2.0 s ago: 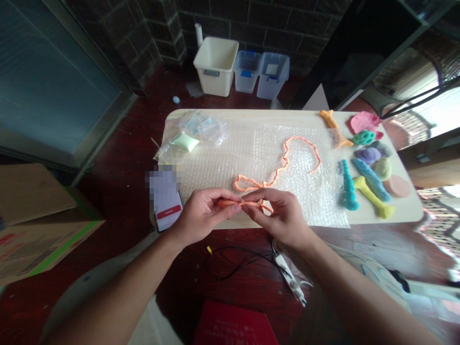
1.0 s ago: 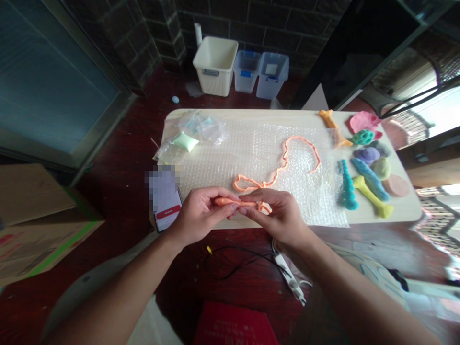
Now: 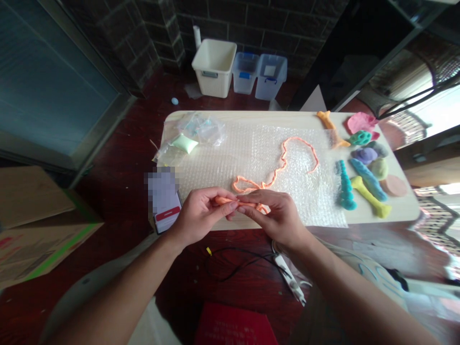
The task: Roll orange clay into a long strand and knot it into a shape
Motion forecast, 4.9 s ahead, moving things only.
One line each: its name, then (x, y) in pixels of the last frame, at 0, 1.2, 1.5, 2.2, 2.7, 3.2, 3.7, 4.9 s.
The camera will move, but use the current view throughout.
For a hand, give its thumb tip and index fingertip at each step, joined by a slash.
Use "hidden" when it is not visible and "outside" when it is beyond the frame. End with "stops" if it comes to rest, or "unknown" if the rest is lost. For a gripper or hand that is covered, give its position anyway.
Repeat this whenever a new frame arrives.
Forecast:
long orange clay strand: (254, 185) (254, 184) (253, 184) (254, 183) (256, 183) (264, 185) (259, 183) (253, 184)

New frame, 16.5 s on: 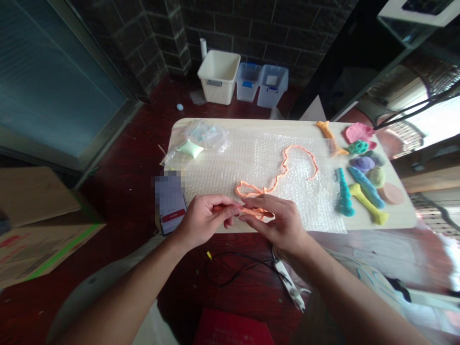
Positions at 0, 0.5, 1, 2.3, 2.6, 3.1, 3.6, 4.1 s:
left hand: (241, 209)/(242, 211) (241, 206)/(241, 211) (242, 211)/(243, 206) (237, 207)/(239, 203) (237, 206)/(240, 206) (238, 206)/(240, 202) (237, 204)/(239, 203) (235, 205)/(236, 206)

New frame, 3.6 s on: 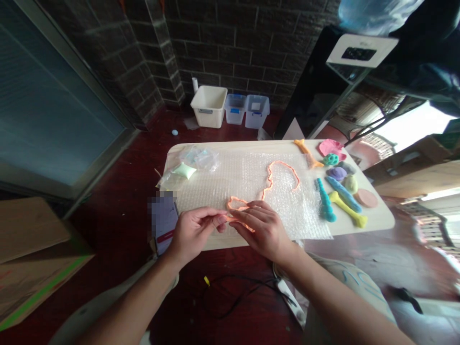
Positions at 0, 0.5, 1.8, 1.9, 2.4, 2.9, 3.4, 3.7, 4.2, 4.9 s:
long orange clay strand: (243, 203) (244, 203) (248, 230) (247, 230) (246, 195) (243, 234) (227, 212) (232, 210) (241, 208) (239, 214)
left hand: (226, 217)/(228, 216) (224, 219)/(225, 220) (236, 239)/(239, 241) (236, 241)/(240, 240) (237, 248)/(240, 240) (232, 244)/(239, 240) (224, 226)/(226, 223) (228, 212)/(229, 211) (239, 215)/(241, 212) (238, 216)/(241, 209)
right hand: (233, 225)/(227, 217) (233, 227)/(227, 218) (182, 224)/(205, 234) (168, 236)/(196, 239) (169, 246)/(189, 241) (173, 220)/(196, 225) (224, 232)/(222, 222) (234, 219)/(231, 213) (243, 218)/(240, 218) (243, 222)/(240, 210)

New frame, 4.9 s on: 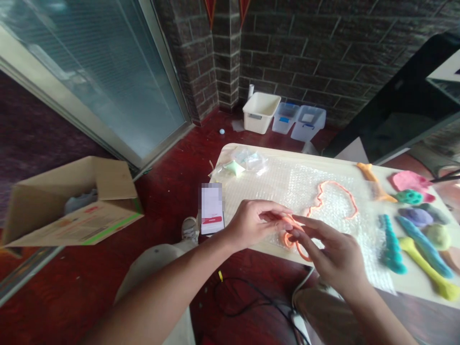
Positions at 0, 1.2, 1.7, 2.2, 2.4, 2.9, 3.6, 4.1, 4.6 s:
long orange clay strand: (291, 223) (319, 229) outside outside outside outside hidden hidden hidden
left hand: (293, 225)/(295, 219) (320, 250)/(313, 202) (355, 226)/(355, 210) (348, 199)/(345, 195) (347, 195)/(345, 188) (359, 166)/(337, 177) unknown
right hand: (294, 233)/(291, 220) (443, 184)/(420, 175) unknown

